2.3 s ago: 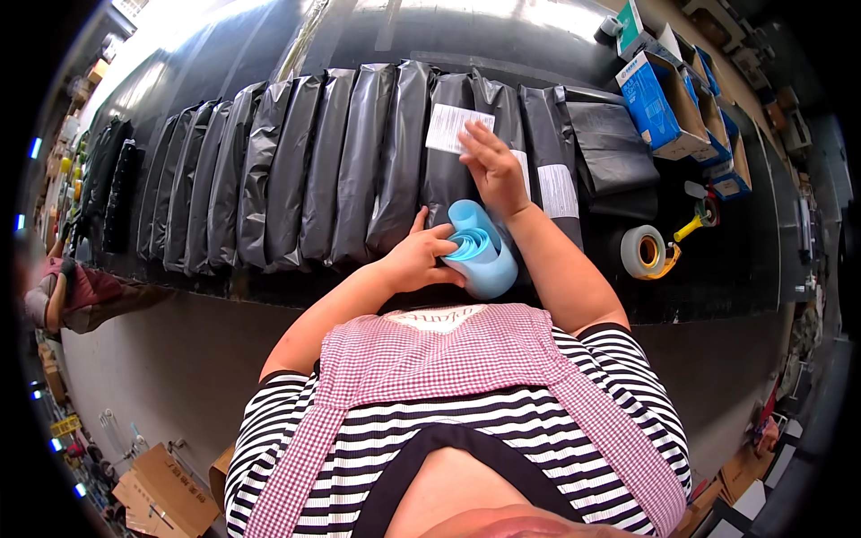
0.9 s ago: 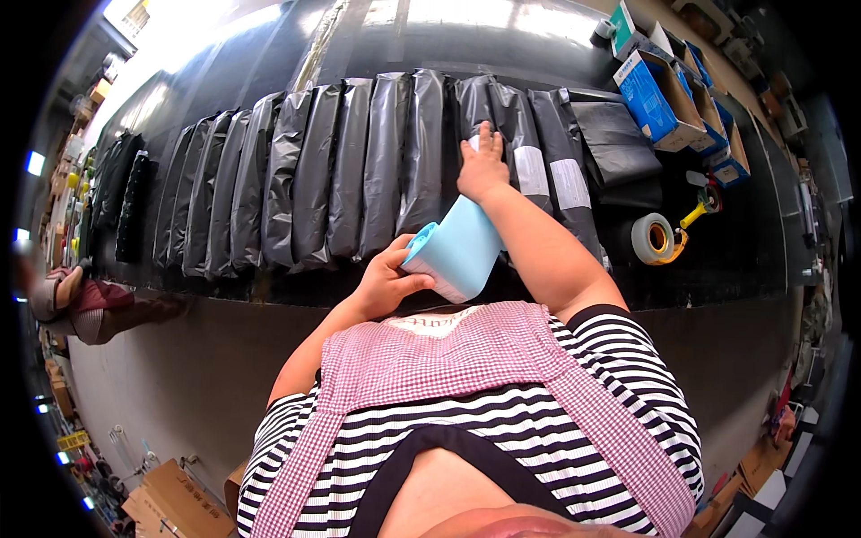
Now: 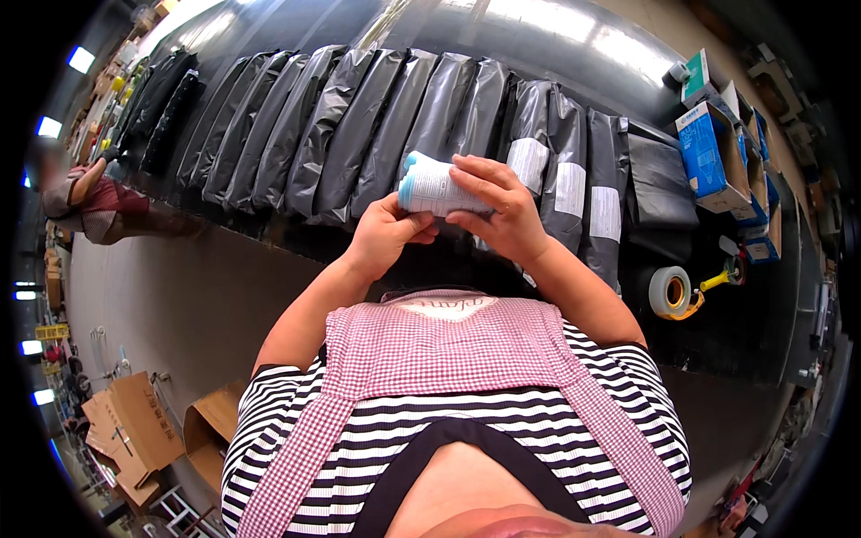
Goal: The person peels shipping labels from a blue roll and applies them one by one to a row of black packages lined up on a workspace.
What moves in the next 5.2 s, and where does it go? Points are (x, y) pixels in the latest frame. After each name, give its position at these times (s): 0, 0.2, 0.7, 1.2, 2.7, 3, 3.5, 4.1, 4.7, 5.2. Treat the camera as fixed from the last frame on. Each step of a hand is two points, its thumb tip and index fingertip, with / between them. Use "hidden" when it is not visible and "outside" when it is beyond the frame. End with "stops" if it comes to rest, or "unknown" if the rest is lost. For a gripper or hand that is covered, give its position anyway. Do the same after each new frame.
blue roll of shipping labels: (433, 186) (430, 187) (410, 199) (328, 85) (360, 156) (372, 153) (358, 149) (336, 145) stops
white shipping label: (433, 184) (436, 185) (554, 79) (483, 130) (486, 141) stops
white shipping label: hidden hidden hidden hidden (364, 157) (375, 153) (360, 144) (462, 58) (437, 139) (437, 132)
left hand: (430, 211)/(432, 205) (427, 215)/(428, 206) (383, 224)/(393, 209) (319, 113)/(330, 96) (334, 146)/(354, 141) (365, 180)/(374, 166) (361, 185)/(366, 167) (324, 159)/(330, 155) (314, 154)/(322, 149) (318, 153)/(328, 146)
right hand: (456, 216)/(454, 175) (455, 211)/(450, 182) (577, 84)/(560, 83) (480, 160)/(481, 139) (396, 174)/(384, 143) (374, 185)/(371, 138) (369, 176)/(369, 145) (482, 74)/(486, 61) (448, 170)/(439, 153) (419, 152)/(426, 120)

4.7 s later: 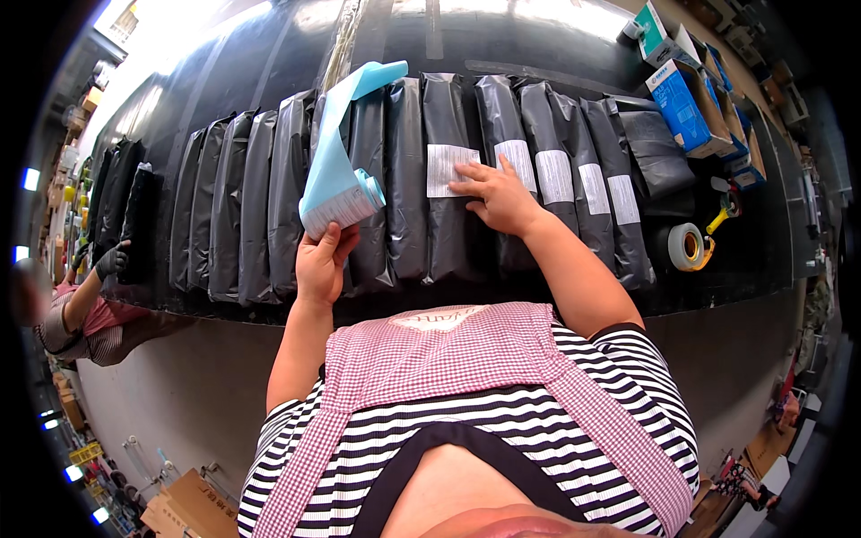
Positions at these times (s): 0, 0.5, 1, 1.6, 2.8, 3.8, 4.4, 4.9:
blue roll of shipping labels: (342, 204) (347, 203) (360, 211) (372, 209) (283, 195) (298, 200) (331, 193) (321, 203)
white shipping label: (451, 171) (445, 162) (473, 173) stops
white shipping label: hidden hidden (353, 215) (365, 207) (411, 168) (432, 159) (435, 174) (435, 174)
black plastic package: (452, 179) (451, 179) (473, 181) stops
black plastic package: (406, 179) (406, 179) (406, 179) (406, 179) (406, 179) (434, 180) stops
black plastic package: (369, 155) (369, 155) (369, 155) (369, 155) (369, 155) (369, 155) (385, 180) (384, 191)
left hand: (332, 224)/(335, 213) (338, 223)/(342, 209) (345, 220)/(350, 207) (381, 241)/(381, 223) (274, 216)/(278, 203) (292, 220)/(296, 208) (328, 211)/(331, 202) (311, 212)/(313, 195)
right hand: (472, 200)/(457, 185) (432, 187)/(428, 151) (437, 184)/(425, 151) (391, 235)/(382, 202) (419, 192)/(411, 172) (423, 185)/(420, 145) (365, 184)/(398, 130) (383, 200)/(368, 165)

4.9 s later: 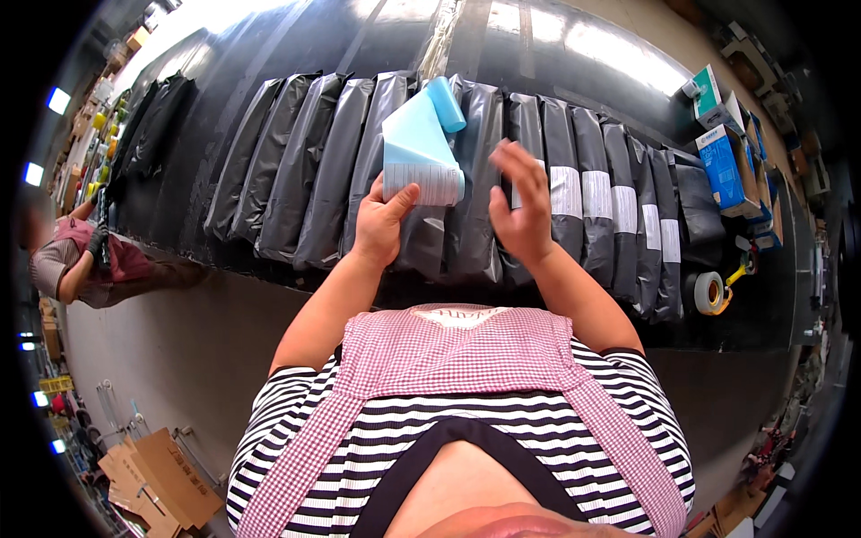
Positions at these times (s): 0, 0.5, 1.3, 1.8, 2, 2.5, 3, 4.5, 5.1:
blue roll of shipping labels: (422, 180) (450, 193) (409, 228) (246, 175) (188, 168) (269, 135) (378, 174) (332, 172) (344, 175)
white shipping label: (422, 184) (453, 193) (524, 104) (481, 175) (479, 182) (474, 174) (482, 186) stops
white shipping label: hidden hidden hidden hidden hidden hidden (373, 173) (484, 97) (475, 101)
left hand: (414, 186)/(413, 171) (450, 228)/(450, 201) (397, 250)/(399, 239) (240, 203)/(246, 181) (187, 194)/(196, 171) (261, 161)/(268, 142) (357, 177)/(372, 170) (317, 186)/(321, 179) (329, 186)/(334, 178)
right hand: (493, 192)/(494, 156) (465, 227)/(464, 175) (565, 96)/(541, 100) (491, 202)/(483, 180) (485, 209)/(478, 189) (455, 191)/(456, 169) (438, 212)/(423, 191) (521, 98)/(498, 96) (518, 103)/(493, 99)

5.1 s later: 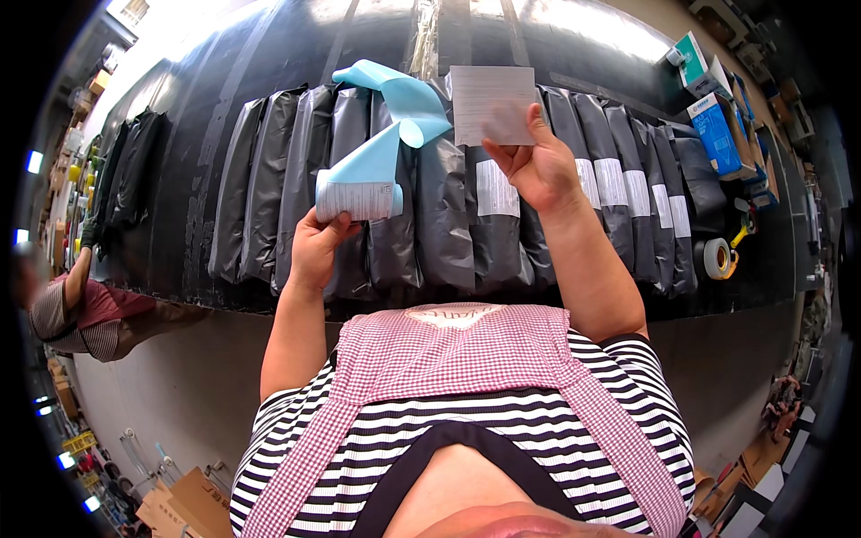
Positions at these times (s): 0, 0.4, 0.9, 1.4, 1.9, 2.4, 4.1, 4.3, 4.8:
blue roll of shipping labels: (358, 198) (366, 197) (389, 182) (496, 169) (536, 198) (507, 205) (407, 233) (409, 220) (320, 160)
white shipping label: (492, 105) (502, 113) (549, 171) (527, 261) (535, 278) (576, 354) hidden hidden hidden
white shipping label: hidden hidden hidden hidden hidden hidden (404, 237) (411, 211) (531, 80)
left hand: (344, 213)/(347, 202) (354, 214)/(357, 201) (373, 201)/(375, 191) (456, 188)/(492, 184) (497, 215)/(530, 207) (476, 233)/(496, 216) (413, 265)/(418, 248) (409, 251)/(413, 231) (312, 178)/(322, 168)
right hand: (540, 106)/(510, 101) (553, 122)/(524, 113) (595, 183)/(573, 182) (559, 254)/(539, 258) (539, 295)/(526, 278) (580, 351)/(579, 345) (431, 262)/(430, 243) (434, 235)/(434, 223) (570, 89)/(542, 82)

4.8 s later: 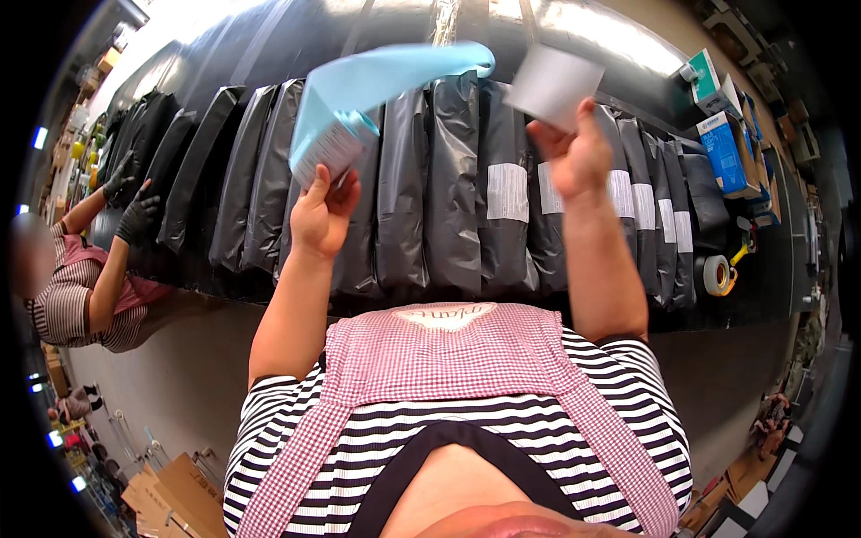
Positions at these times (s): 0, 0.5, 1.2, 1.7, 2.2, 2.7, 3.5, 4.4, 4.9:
blue roll of shipping labels: (334, 151) (385, 160) (375, 161) (377, 161) (398, 191) (390, 198) (317, 162) (319, 168) (317, 171)
white shipping label: (553, 89) (485, 156) (462, 170) stops
white shipping label: hidden hidden hidden hidden (393, 192) (389, 197) (402, 146) (394, 168) (405, 163)
left hand: (324, 168)/(334, 159) (373, 180)/(379, 163) (365, 181)/(369, 166) (368, 181)/(373, 164) (371, 185)/(387, 177) (390, 229)/(394, 205) (300, 180)/(311, 168) (308, 183)/(313, 171) (307, 186)/(312, 175)
right hand: (591, 101)/(563, 91) (524, 153)/(492, 151) (466, 197)/(466, 172) (439, 184)/(440, 154) (421, 241)/(393, 232) (403, 226)/(403, 195) (416, 175)/(408, 152) (376, 178)/(372, 148) (383, 192)/(388, 152)

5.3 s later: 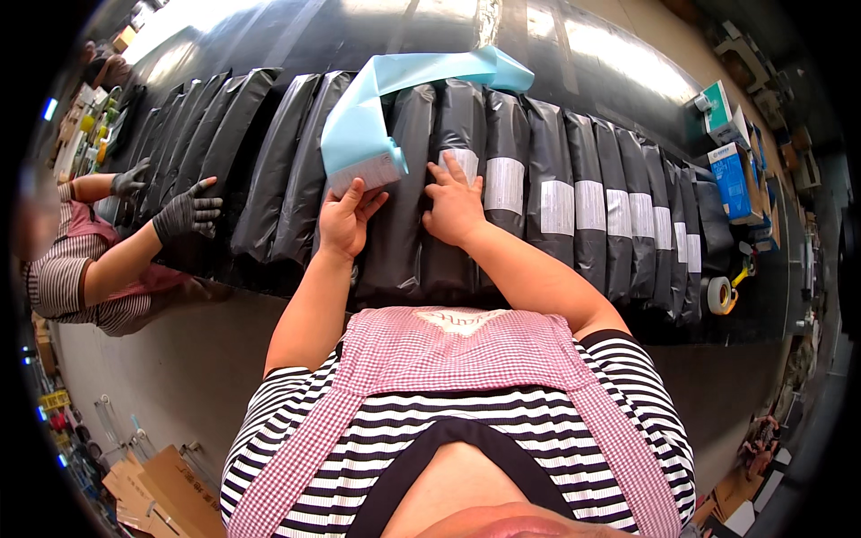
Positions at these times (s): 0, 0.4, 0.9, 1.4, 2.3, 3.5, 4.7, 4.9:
blue roll of shipping labels: (365, 165) (378, 196) (386, 218) (364, 224) (318, 146) (318, 194) (266, 152) (273, 153)
white shipping label: hidden (372, 203) (377, 228) (393, 179) (393, 170) (386, 167) stops
white shipping label: hidden hidden hidden hidden hidden (318, 194) (342, 148) (347, 162)
left hand: (358, 179)/(361, 171) (358, 192)/(365, 180) (385, 249)/(387, 230) (359, 245)/(356, 231) (299, 162)/(310, 154) (296, 179)/(327, 179) (250, 161)/(263, 155) (259, 165)/(271, 160)
right hand: (432, 215)/(431, 196) (445, 257)/(433, 229) (401, 251)/(397, 214) (426, 162)/(420, 169) (404, 202)/(399, 179) (336, 223)/(305, 197) (351, 175)/(342, 156) (352, 189)/(346, 171)

